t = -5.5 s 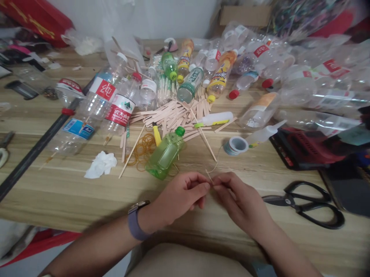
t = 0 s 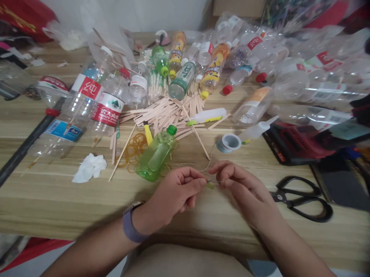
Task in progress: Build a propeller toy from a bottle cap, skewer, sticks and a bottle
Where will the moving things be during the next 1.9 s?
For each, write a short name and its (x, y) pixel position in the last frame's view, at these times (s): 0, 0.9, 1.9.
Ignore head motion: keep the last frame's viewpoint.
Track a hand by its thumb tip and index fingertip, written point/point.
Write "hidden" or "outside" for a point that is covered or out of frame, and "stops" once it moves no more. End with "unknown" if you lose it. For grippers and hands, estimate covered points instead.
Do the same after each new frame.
left hand: (211, 179)/(204, 184) (204, 184)/(205, 191) (217, 187)/(206, 191)
right hand: (222, 178)/(224, 187) (228, 172)/(235, 185) (229, 176)/(231, 190)

